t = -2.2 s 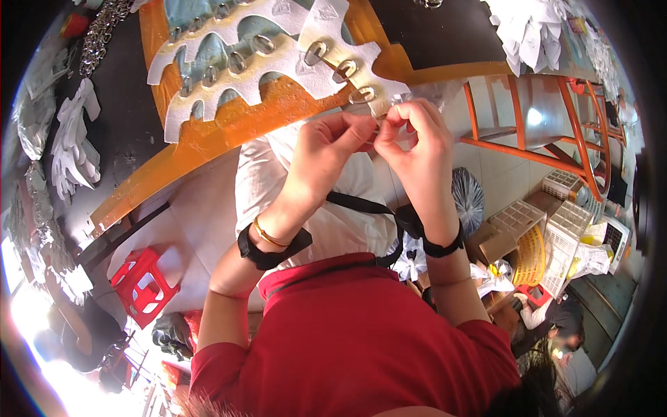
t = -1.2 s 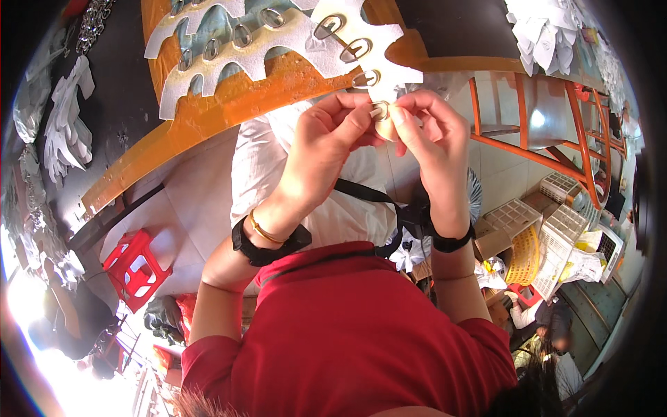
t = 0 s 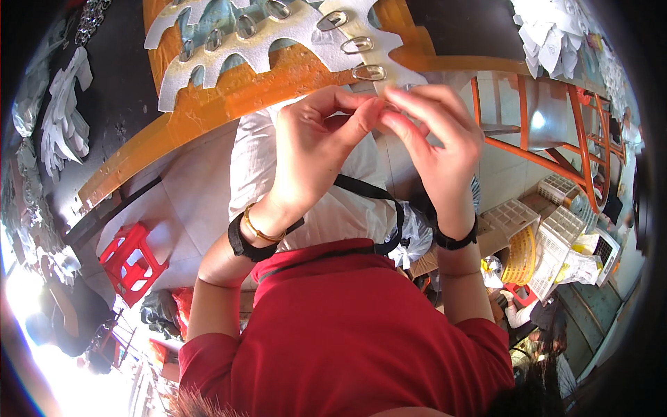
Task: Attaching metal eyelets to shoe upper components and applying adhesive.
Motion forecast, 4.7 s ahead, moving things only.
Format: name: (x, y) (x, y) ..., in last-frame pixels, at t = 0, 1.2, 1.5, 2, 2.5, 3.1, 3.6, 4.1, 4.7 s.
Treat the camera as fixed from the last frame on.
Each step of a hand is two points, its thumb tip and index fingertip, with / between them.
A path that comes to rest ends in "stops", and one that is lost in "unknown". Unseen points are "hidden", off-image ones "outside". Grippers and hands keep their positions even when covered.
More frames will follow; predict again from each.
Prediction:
white shoe upper piece with oval metal eyelets: (380, 60) (388, 68) (392, 75) (397, 80) (424, 81) (430, 72) (422, 69) (429, 84) outside
left hand: (374, 105)/(376, 105) (379, 126)/(383, 116) (378, 128)/(373, 123) (375, 134)/(382, 133) (402, 128)/(397, 124) (415, 123)/(412, 110) (404, 122)/(402, 108) (422, 129)/(414, 126) (429, 42)/(431, 37)
right hand: (388, 116)/(397, 94) (405, 97)/(429, 60) (386, 113)/(402, 55) (396, 122)/(386, 66) (421, 109)/(427, 38) (428, 113)/(443, 108) (417, 109)/(428, 105) (430, 121)/(442, 115) (437, 89)/(476, 106)

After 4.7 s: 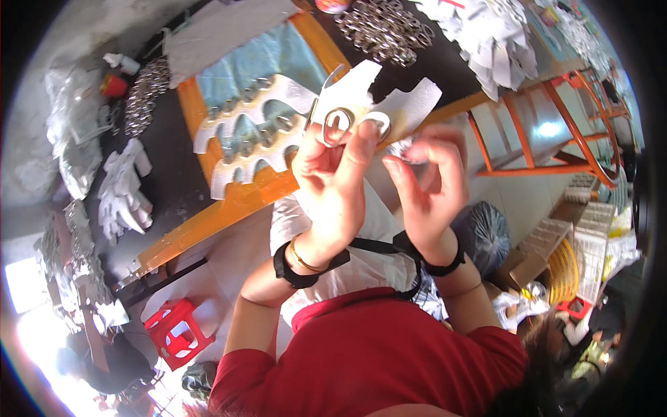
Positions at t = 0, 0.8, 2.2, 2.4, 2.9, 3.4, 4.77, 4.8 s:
white shoe upper piece with oval metal eyelets: (361, 104) (275, 158) (259, 150) (253, 148) (250, 152) (258, 151) (264, 147) (263, 146)
left hand: (360, 135)/(356, 133) (276, 194)/(292, 186) (286, 162)/(271, 150) (262, 159)/(255, 165) (276, 170)/(265, 155) (283, 174)/(270, 155) (293, 157)/(286, 149) (291, 156)/(284, 148)
right hand: (385, 157)/(411, 158) (303, 184)/(297, 179) (322, 142)/(333, 133) (308, 149)/(308, 117) (292, 159)/(294, 149) (297, 155)/(302, 159) (306, 151)/(311, 153) (307, 150)/(312, 152)

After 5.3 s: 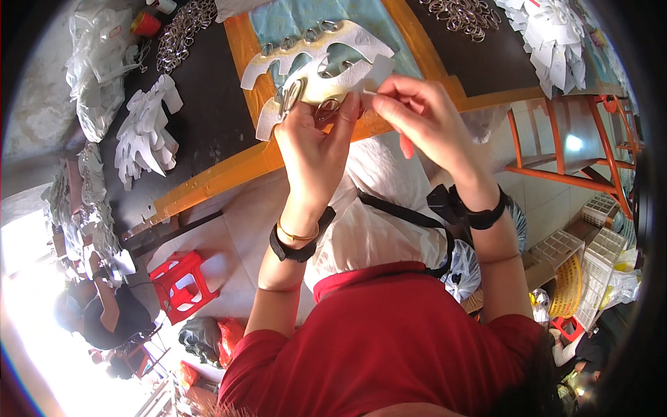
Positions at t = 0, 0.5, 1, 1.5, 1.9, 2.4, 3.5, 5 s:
white shoe upper piece with oval metal eyelets: (328, 87) (330, 89) (327, 84) (343, 86) (322, 80) (328, 89) (330, 104) (353, 88)
left hand: (354, 97)/(346, 92) (355, 101)/(344, 85) (339, 97)/(331, 85) (339, 102)/(343, 95) (324, 95)/(315, 82) (347, 103)/(333, 85) (361, 127)/(334, 93) (367, 111)/(356, 101)
right hand: (378, 104)/(381, 115) (376, 106)/(375, 115) (369, 103)/(373, 100) (370, 112)/(367, 112) (367, 108)/(366, 119) (367, 96)/(381, 86) (377, 124)/(387, 112) (379, 130)/(384, 114)

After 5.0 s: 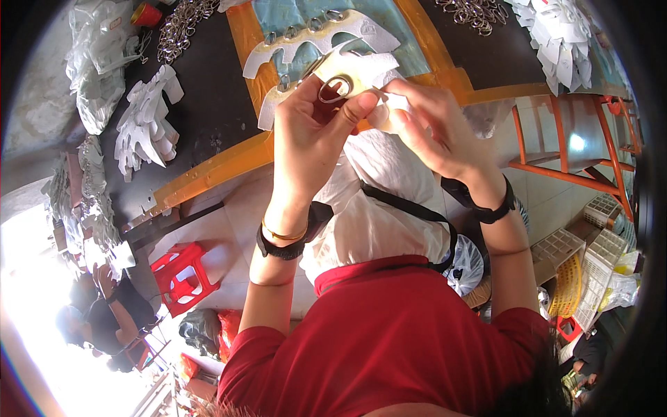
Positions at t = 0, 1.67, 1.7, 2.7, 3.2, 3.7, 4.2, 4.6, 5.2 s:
white shoe upper piece with oval metal eyelets: (360, 75) (384, 104) (383, 103) (405, 90) (397, 88) (394, 87) (414, 96) (414, 109) (458, 122)
left hand: (374, 99)/(363, 89) (372, 115)/(366, 102) (373, 115)/(368, 101) (383, 132)/(375, 111) (377, 119)/(376, 122) (379, 116)/(377, 117) (385, 125)/(391, 128) (388, 114)/(407, 102) (447, 131)/(454, 129)
right hand: (386, 119)/(391, 103) (402, 93)/(394, 108) (402, 93)/(393, 108) (403, 86)/(385, 85) (399, 106)/(391, 98) (406, 100)/(388, 91) (424, 83)/(413, 86) (426, 110)/(423, 125) (472, 134)/(469, 138)

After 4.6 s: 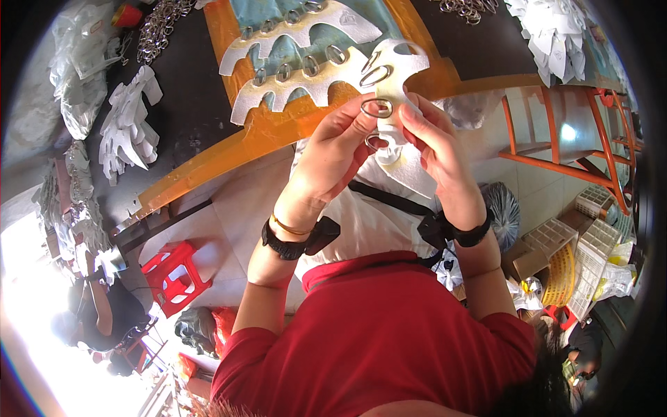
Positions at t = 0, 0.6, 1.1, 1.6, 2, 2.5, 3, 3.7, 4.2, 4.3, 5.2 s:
white shoe upper piece with oval metal eyelets: (396, 102) (444, 114) (443, 109) (441, 99) (437, 97) (439, 105) (430, 98) (425, 100) (426, 99) (425, 99) (408, 103)
left hand: (368, 108)/(388, 95) (432, 124)/(440, 122) (431, 120)/(441, 129) (432, 120)/(430, 119) (426, 120)/(427, 115) (414, 108)/(426, 116) (424, 120)/(423, 119) (419, 122)/(417, 117) (420, 131)/(417, 119) (422, 127)/(419, 115) (393, 120)/(391, 110)
right hand: (409, 103)/(405, 118) (459, 128)/(455, 131) (457, 122)/(459, 134) (448, 125)/(452, 118) (438, 122)/(442, 114) (448, 122)/(444, 120) (434, 122)/(438, 109) (435, 126)/(440, 117) (433, 116)/(439, 113) (429, 115)/(437, 114) (408, 120)/(420, 99)

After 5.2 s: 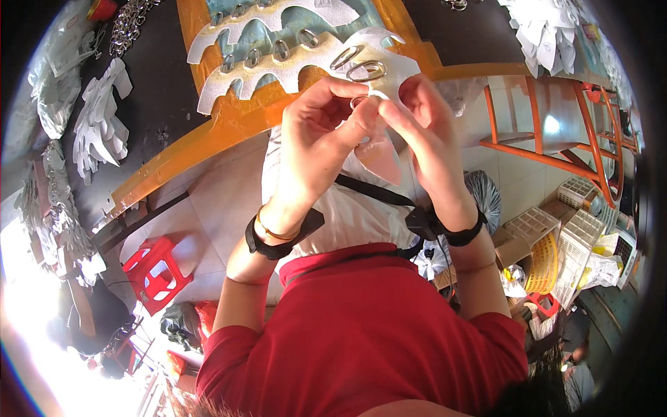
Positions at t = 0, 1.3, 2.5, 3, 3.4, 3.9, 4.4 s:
white shoe upper piece with oval metal eyelets: (386, 88) (379, 82) (354, 52) (344, 44) (336, 54) (345, 44) (340, 47)
left hand: (369, 106)/(367, 95) (346, 127)/(356, 109) (374, 85)/(377, 81) (360, 75)/(363, 78) (347, 81)/(353, 72) (373, 85)/(361, 87) (365, 82)/(349, 89)
right hand: (385, 105)/(400, 84) (380, 100)/(363, 109) (395, 79)/(409, 78) (377, 90)/(391, 82) (373, 93)/(382, 80) (391, 82)/(393, 85) (381, 84)/(387, 97)

